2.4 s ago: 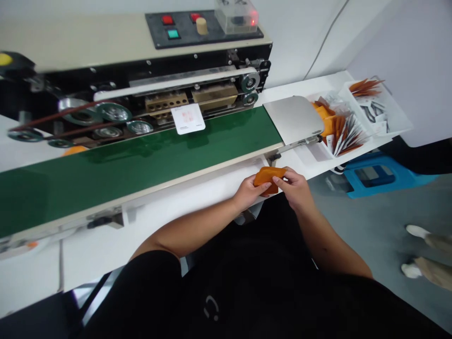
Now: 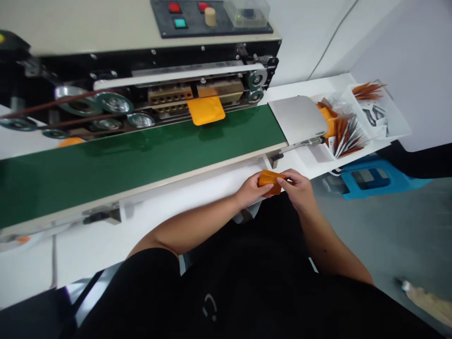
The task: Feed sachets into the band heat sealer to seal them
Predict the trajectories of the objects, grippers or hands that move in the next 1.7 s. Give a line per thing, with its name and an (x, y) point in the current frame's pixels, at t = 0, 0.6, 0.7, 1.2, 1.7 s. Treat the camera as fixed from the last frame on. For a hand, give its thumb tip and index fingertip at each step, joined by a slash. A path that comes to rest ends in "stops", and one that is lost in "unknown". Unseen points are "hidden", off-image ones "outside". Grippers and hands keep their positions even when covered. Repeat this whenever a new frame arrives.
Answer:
orange sachet: hidden (277, 171) (278, 170) (290, 166) (285, 108)
right hand: (277, 179)/(277, 178) (285, 173)/(286, 174) (287, 171)/(288, 173) (294, 166)/(292, 166) (287, 111)/(292, 110)

